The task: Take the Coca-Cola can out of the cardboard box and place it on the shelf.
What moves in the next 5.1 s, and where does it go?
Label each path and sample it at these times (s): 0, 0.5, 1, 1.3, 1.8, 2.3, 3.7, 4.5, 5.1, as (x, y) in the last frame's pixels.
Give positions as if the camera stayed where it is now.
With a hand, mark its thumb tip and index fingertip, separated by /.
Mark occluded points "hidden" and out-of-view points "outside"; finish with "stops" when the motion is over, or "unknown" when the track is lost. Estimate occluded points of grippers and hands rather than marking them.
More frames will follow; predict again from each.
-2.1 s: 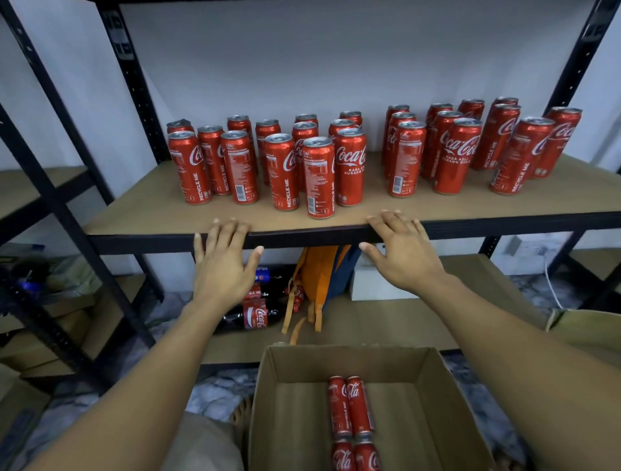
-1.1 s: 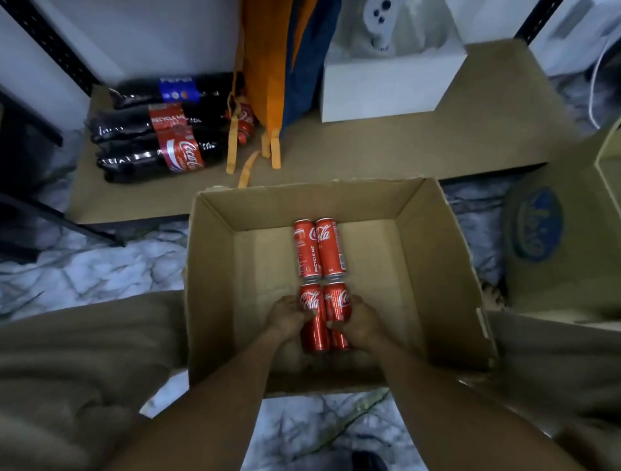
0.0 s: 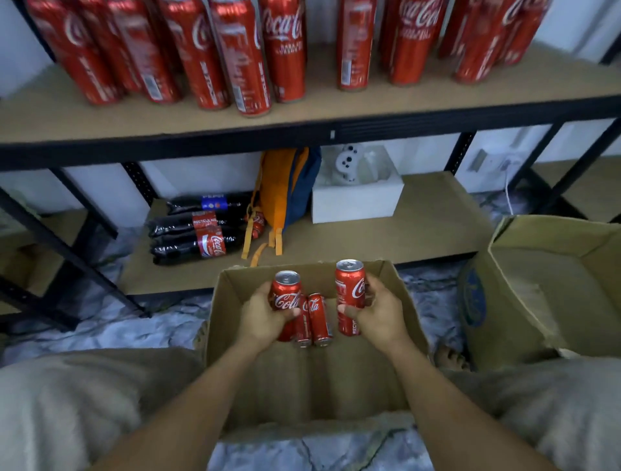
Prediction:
red Coca-Cola can: (286, 305) (160, 288) (236, 226) (341, 138) (416, 9) (361, 24) hidden hidden (340, 48)
red Coca-Cola can: (350, 297) (329, 239) (512, 70) (611, 14) (581, 17) (567, 20) hidden hidden (539, 45)
red Coca-Cola can: (303, 323) (303, 323) (303, 323) (303, 323) (303, 323) (303, 323) (303, 323) (307, 321) (299, 287)
red Coca-Cola can: (319, 319) (319, 319) (319, 319) (319, 319) (319, 319) (319, 319) (319, 319) (336, 331) (366, 300)
left hand: (300, 314)/(285, 288) (225, 277)/(192, 229) (271, 244)/(236, 190) (333, 188)/(299, 132) (405, 46)/outside (368, 39)/(327, 4) (296, 331)/(285, 327) (319, 323)/(304, 314) (309, 298)/(293, 268)
right hand: (338, 311)/(353, 276) (329, 247)/(354, 197) (465, 113)/(511, 64) (559, 45)/(614, 6) (537, 46)/(589, 5) (526, 54)/(575, 12) (317, 319)/(330, 313) (328, 340)/(342, 321) (352, 316)/(375, 286)

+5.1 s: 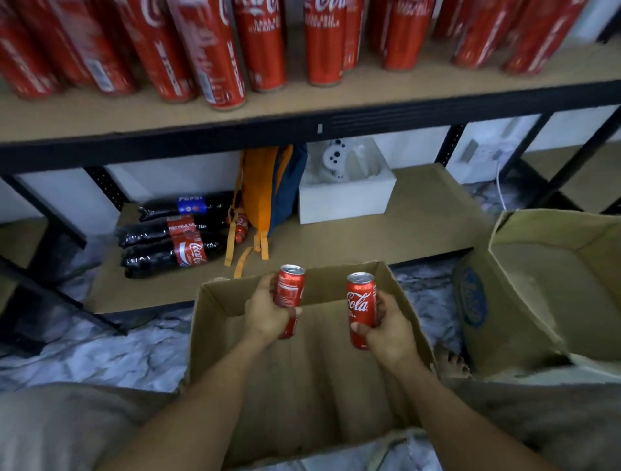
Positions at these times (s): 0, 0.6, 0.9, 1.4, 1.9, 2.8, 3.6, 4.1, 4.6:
red Coca-Cola can: (288, 300) (250, 252) (172, 248) (91, 244) (98, 233) (2, 81) (32, 76) stops
red Coca-Cola can: (362, 310) (351, 249) (233, 145) (65, 61) (70, 59) (70, 59) (70, 59) (70, 59) hidden
left hand: (300, 312)/(281, 279) (264, 281)/(228, 208) (170, 273)/(114, 211) (56, 264)/outside (49, 243)/outside outside (110, 237)/(67, 203) (231, 368)/(209, 371) (208, 372)/(214, 338)
right hand: (349, 330)/(371, 294) (335, 276)/(371, 222) (208, 182)/(248, 107) (34, 81)/(71, 15) (74, 111)/(95, 60) (160, 139)/(155, 117) (233, 222)/(233, 175) (378, 344)/(384, 323) (410, 332)/(404, 310)

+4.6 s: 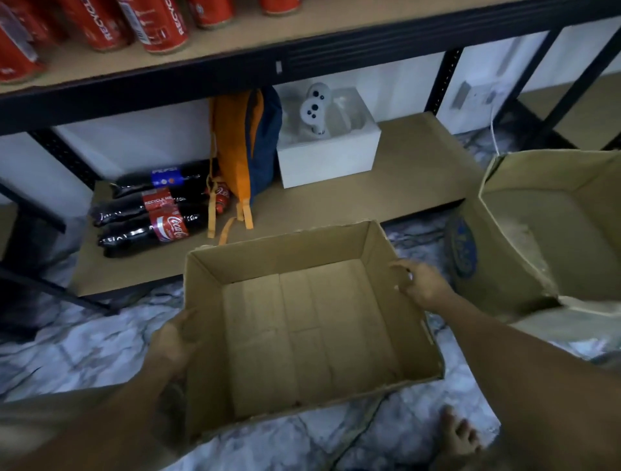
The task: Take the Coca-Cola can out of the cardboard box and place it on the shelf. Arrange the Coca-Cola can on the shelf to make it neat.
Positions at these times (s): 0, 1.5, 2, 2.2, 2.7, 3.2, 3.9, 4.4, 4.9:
open cardboard box: (306, 328) outside outside outside outside outside outside stops
left hand: (196, 343)/(199, 310) (373, 400)/(410, 350) (574, 467)/(612, 416) outside outside outside outside (409, 355)/(392, 287) (382, 171)/(361, 110)
right hand: (398, 288)/(392, 266) outside outside outside outside outside outside (463, 370)/(499, 309) (507, 198)/(545, 125)

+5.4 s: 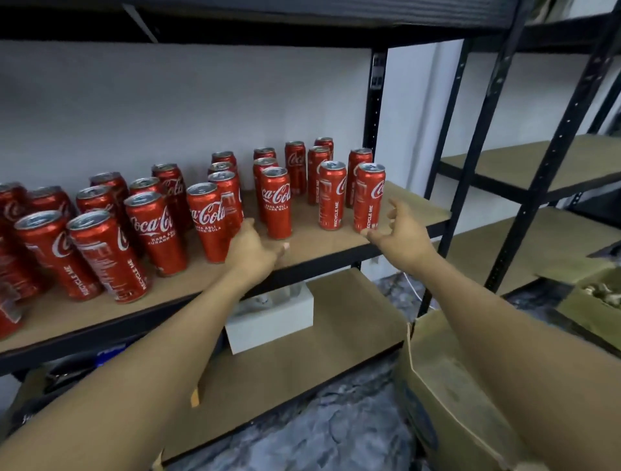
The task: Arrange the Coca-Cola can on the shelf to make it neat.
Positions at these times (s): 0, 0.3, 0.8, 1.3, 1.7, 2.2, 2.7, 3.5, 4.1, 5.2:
red Coca-Cola can: (369, 198) (368, 199) (378, 192) (387, 183) (403, 177) stops
red Coca-Cola can: (332, 195) (332, 195) (332, 195) (332, 195) (332, 193) (315, 187) (348, 175) (348, 175) (305, 206) (283, 211)
red Coca-Cola can: (358, 175) (358, 175) (358, 175) (358, 175) (358, 175) (359, 177) (360, 178) (358, 180) (353, 183) (319, 183)
red Coca-Cola can: (317, 174) (317, 174) (317, 174) (317, 174) (317, 174) (317, 174) (317, 174) (324, 160) (299, 195) (299, 195)
left hand: (288, 242)/(250, 217) (298, 219)/(268, 204) (299, 224)/(271, 199) (322, 216)/(303, 203) (345, 215)/(318, 199) (317, 210)/(291, 198) (328, 164)/(313, 144) (344, 140)/(333, 116) (313, 186)/(297, 165) (297, 158)/(282, 153)
right hand: (366, 231)/(389, 200) (357, 215)/(376, 192) (367, 203)/(385, 182) (378, 197)/(394, 174) (393, 193)/(415, 172) (352, 195)/(364, 175) (354, 196)/(370, 173) (352, 196)/(366, 173) (346, 202)/(360, 177) (320, 198)/(325, 173)

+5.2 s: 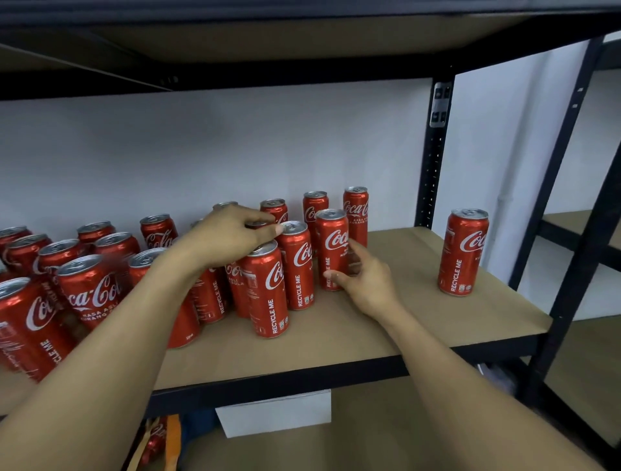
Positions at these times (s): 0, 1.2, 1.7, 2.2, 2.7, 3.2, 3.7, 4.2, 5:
red Coca-Cola can: (463, 253) (448, 245) (426, 224) (413, 211) (402, 211) (399, 211) (394, 211) stops
red Coca-Cola can: (356, 217) (356, 217) (359, 217) (362, 216) (369, 213) stops
left hand: (284, 222)/(275, 212) (338, 197)/(339, 178) (351, 203)/(364, 181) (359, 200)/(369, 180) (364, 196)/(377, 182) (373, 200)/(370, 183) (374, 200)/(372, 183) (368, 197)/(374, 181) (369, 200)/(367, 185)
right hand: (325, 272)/(341, 237) (438, 252)/(463, 231) (416, 243)/(435, 215) (403, 230)/(422, 204) (397, 231)/(412, 210) (392, 227)/(407, 209) (387, 231)/(401, 208) stops

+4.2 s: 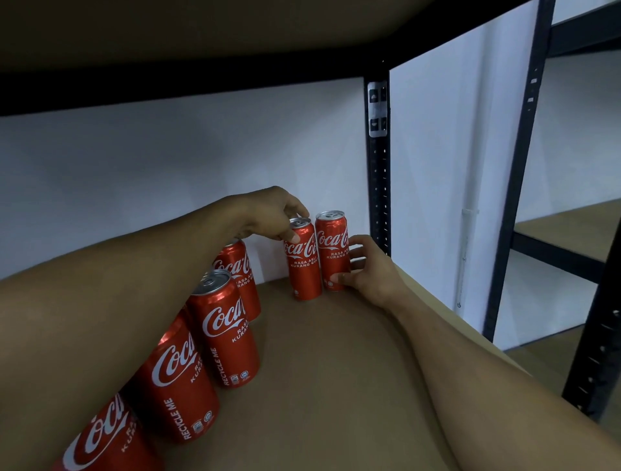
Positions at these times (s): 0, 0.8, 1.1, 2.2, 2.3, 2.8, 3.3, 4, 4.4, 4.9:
red Coca-Cola can: (224, 329) (224, 329) (224, 329) (224, 329) (224, 329) (224, 329) (271, 324) (386, 305) (379, 298) (373, 279)
red Coca-Cola can: (178, 379) (178, 379) (178, 379) (178, 379) (178, 379) (178, 379) (180, 364) (284, 338) (297, 322) (320, 299)
left hand: (298, 235)/(307, 211) (300, 239)/(300, 217) (301, 241)/(298, 223) (279, 230)/(270, 207) (265, 228)/(260, 205) (168, 314)/(169, 306) (160, 345)/(182, 291) (293, 314)/(285, 260) (318, 359)/(284, 308) (345, 328)/(306, 300)
right hand: (331, 279)/(345, 243) (331, 278)/(342, 241) (330, 278)/(342, 243) (323, 266)/(347, 230) (325, 255)/(348, 228) (250, 298)/(253, 292) (261, 356)/(278, 300) (377, 348)/(401, 283) (367, 336)/(393, 277) (373, 314)/(385, 271)

